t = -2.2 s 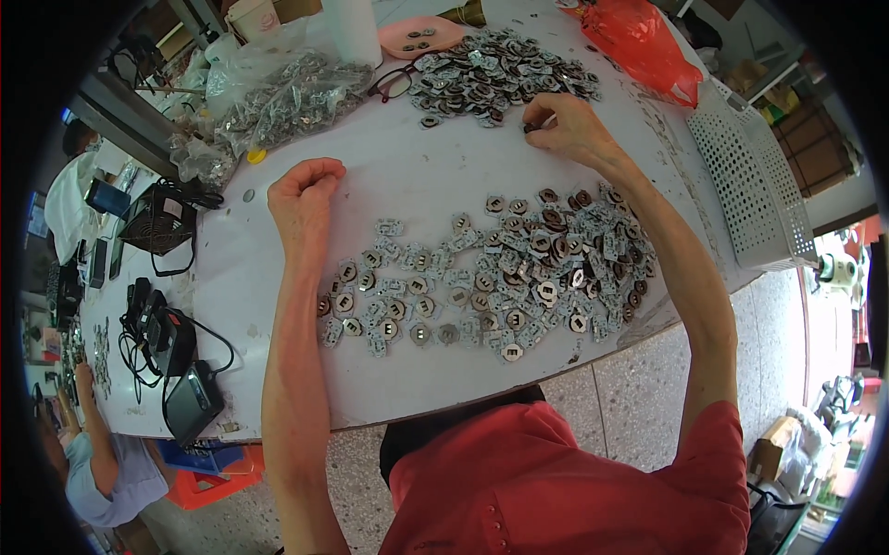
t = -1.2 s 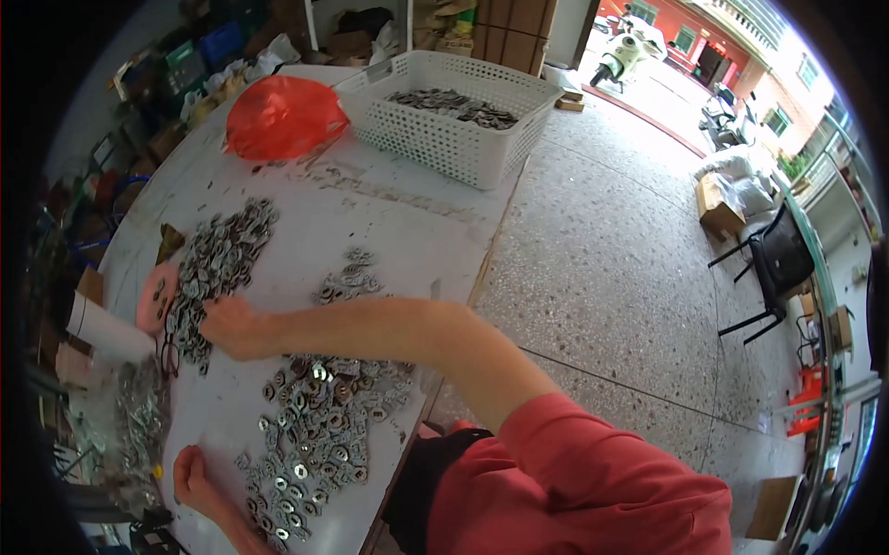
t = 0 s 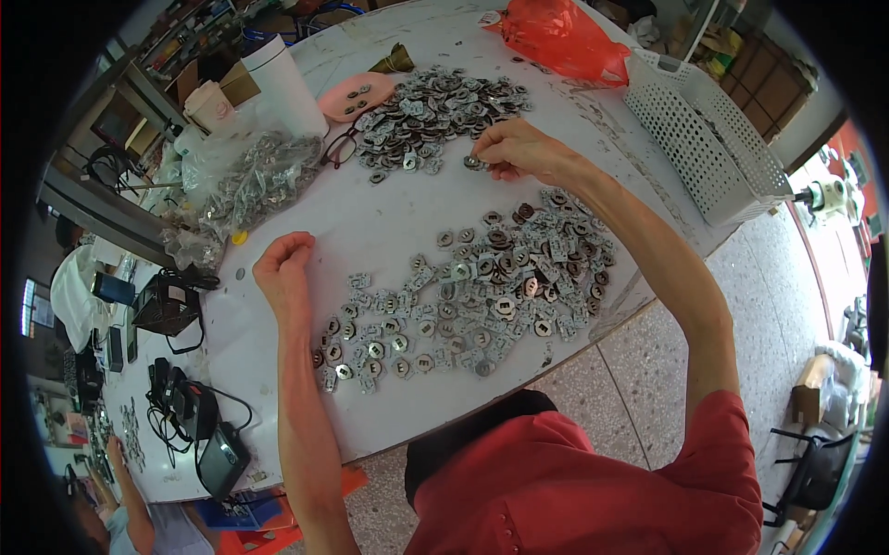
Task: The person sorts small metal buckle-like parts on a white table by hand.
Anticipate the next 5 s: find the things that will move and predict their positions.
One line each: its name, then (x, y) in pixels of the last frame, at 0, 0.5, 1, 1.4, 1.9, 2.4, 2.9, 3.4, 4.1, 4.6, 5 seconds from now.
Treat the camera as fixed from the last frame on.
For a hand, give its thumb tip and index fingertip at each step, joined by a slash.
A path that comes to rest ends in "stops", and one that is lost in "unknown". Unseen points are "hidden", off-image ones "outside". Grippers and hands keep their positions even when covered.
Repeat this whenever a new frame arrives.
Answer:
small metal buckle part: (474, 162) (499, 242) hidden hidden hidden hidden hidden hidden hidden hidden hidden
small metal buckle part: hidden hidden hidden (433, 153) (430, 153) (433, 157) (439, 180) (378, 240) stops
small metal buckle part: hidden hidden hidden hidden hidden (443, 173) (469, 183) hidden hidden hidden hidden
small metal buckle part: hidden hidden hidden hidden hidden hidden hidden hidden (430, 173) (429, 176) (400, 250)
right hand: (481, 157)/(478, 162) (513, 227)/(507, 226) (519, 245)/(508, 237) (444, 166)/(437, 146) (456, 168)/(448, 151) (461, 173)/(453, 159) (458, 169)/(450, 172) (445, 205)/(435, 200) (440, 170)/(433, 159) (444, 173)/(433, 164) (442, 218)/(428, 211)

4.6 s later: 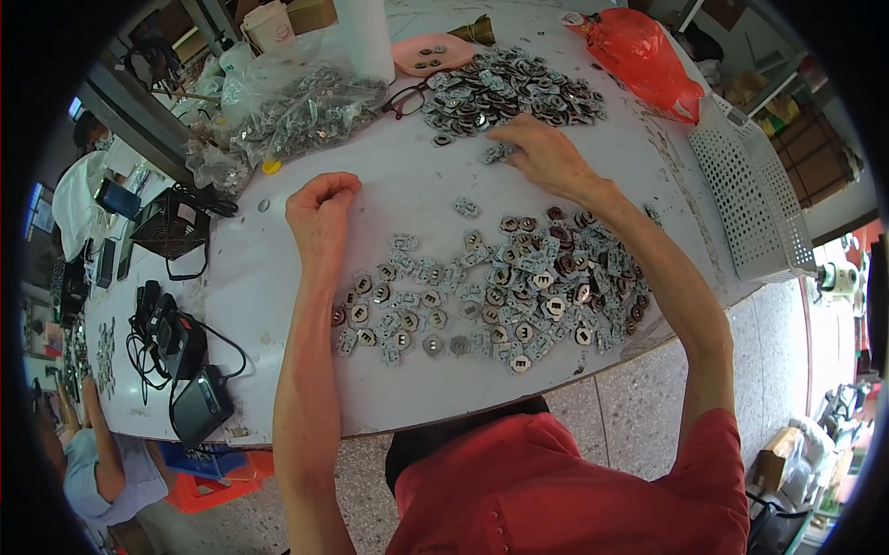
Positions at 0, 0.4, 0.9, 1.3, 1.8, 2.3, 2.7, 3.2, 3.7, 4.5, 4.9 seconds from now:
small metal buckle part: (493, 154) (440, 242) stops
small metal buckle part: hidden hidden (538, 136) (527, 145) (540, 142) (541, 141) (470, 217) (477, 223) stops
right hand: (510, 155)/(500, 143) (502, 200)/(487, 189) (525, 149)/(525, 136) (524, 159)/(522, 142) (546, 144)/(536, 128) (533, 149)/(530, 142) (472, 221)/(467, 204) (535, 157)/(529, 135) (517, 160)/(515, 143) (559, 151)/(559, 137) (553, 162)/(546, 143)

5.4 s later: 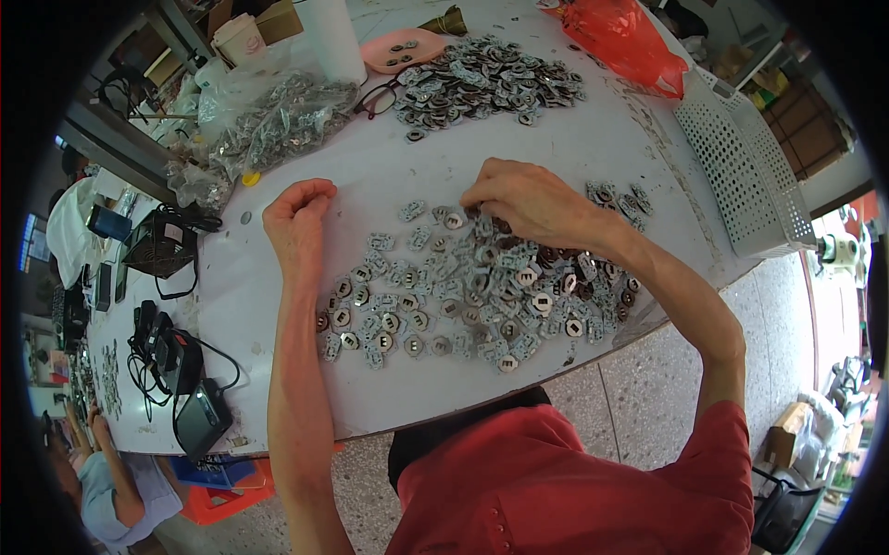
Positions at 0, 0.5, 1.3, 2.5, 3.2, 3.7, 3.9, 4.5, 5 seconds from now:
small metal buckle part: (528, 118) (531, 143) (528, 165) hidden hidden hidden hidden hidden hidden
small metal buckle part: hidden hidden hidden (522, 124) (499, 159) hidden hidden hidden hidden
small metal buckle part: hidden hidden hidden hidden hidden (572, 106) (564, 119) (559, 116) (546, 135)
right hand: (490, 206)/(473, 197) (546, 140)/(540, 123) (541, 174)/(525, 160) (522, 137)/(515, 119) (499, 185)/(486, 160) (568, 116)/(567, 100) (566, 130)/(562, 113) (559, 131)/(553, 109) (562, 150)/(566, 142)

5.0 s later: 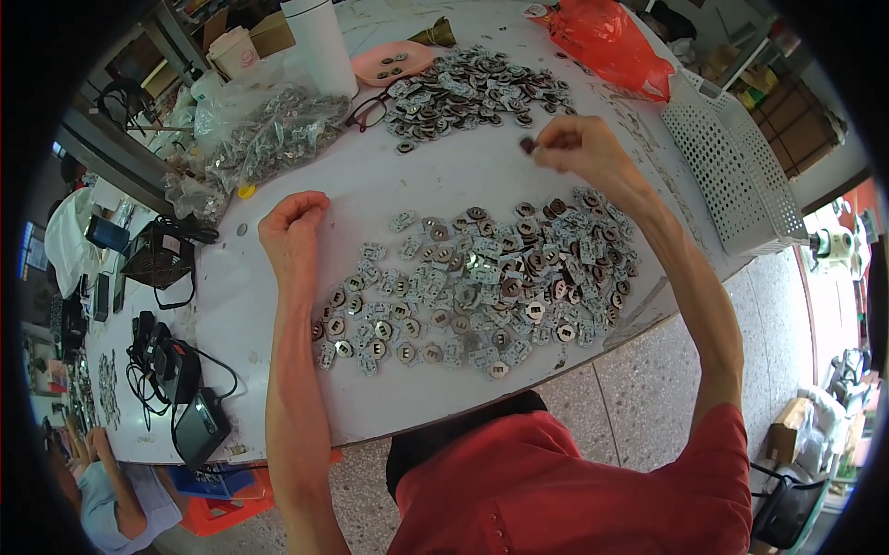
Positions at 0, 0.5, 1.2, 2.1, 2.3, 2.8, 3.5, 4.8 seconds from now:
small metal buckle part: hidden (525, 120) (527, 132) (499, 146) hidden hidden hidden hidden
small metal buckle part: hidden hidden hidden hidden hidden (531, 122) (510, 138) hidden
right hand: (545, 158)/(550, 150) (528, 126)/(534, 113) (542, 140)/(529, 122) (507, 152)/(495, 142) (478, 200)/(460, 185) (535, 125)/(530, 111) (536, 135)/(520, 125) (458, 194)/(422, 185)

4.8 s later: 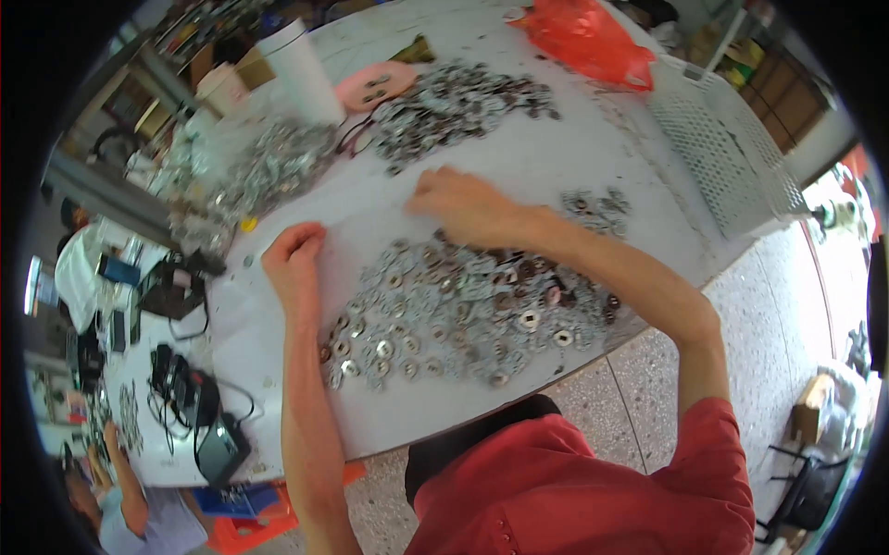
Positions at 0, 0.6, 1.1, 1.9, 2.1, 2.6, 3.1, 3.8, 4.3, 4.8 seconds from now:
small metal buckle part: hidden hidden hidden (551, 117) (548, 124) (555, 138) hidden hidden hidden hidden
small metal buckle part: hidden hidden hidden hidden hidden hidden (530, 116) (535, 133) hidden hidden
right hand: (451, 210)/(416, 204) (550, 135)/(541, 118) (536, 143)/(530, 129) (555, 125)/(551, 114) (557, 130)/(553, 118) (557, 130)/(551, 128) (546, 139)/(538, 126) (538, 142)/(533, 130) (526, 202)/(513, 184) (544, 134)/(535, 113)

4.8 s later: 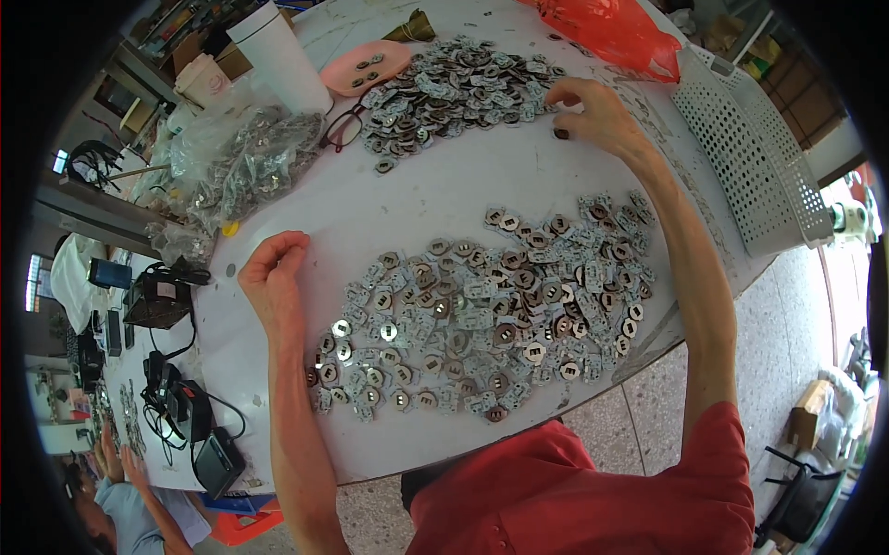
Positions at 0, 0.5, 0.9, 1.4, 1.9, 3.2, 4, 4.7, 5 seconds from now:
small metal buckle part: (561, 133) (565, 135) (577, 156) (553, 181) (553, 181) hidden hidden hidden hidden
small metal buckle part: hidden hidden hidden hidden hidden hidden (538, 93) (526, 117) (541, 126)
right hand: (558, 122)/(548, 98) (562, 131)/(554, 101) (572, 148)/(577, 142) (550, 119)/(543, 109) (551, 140)/(537, 125) (555, 133)/(532, 117) (560, 105)/(545, 86) (572, 130)/(547, 115) (564, 134)/(532, 111)

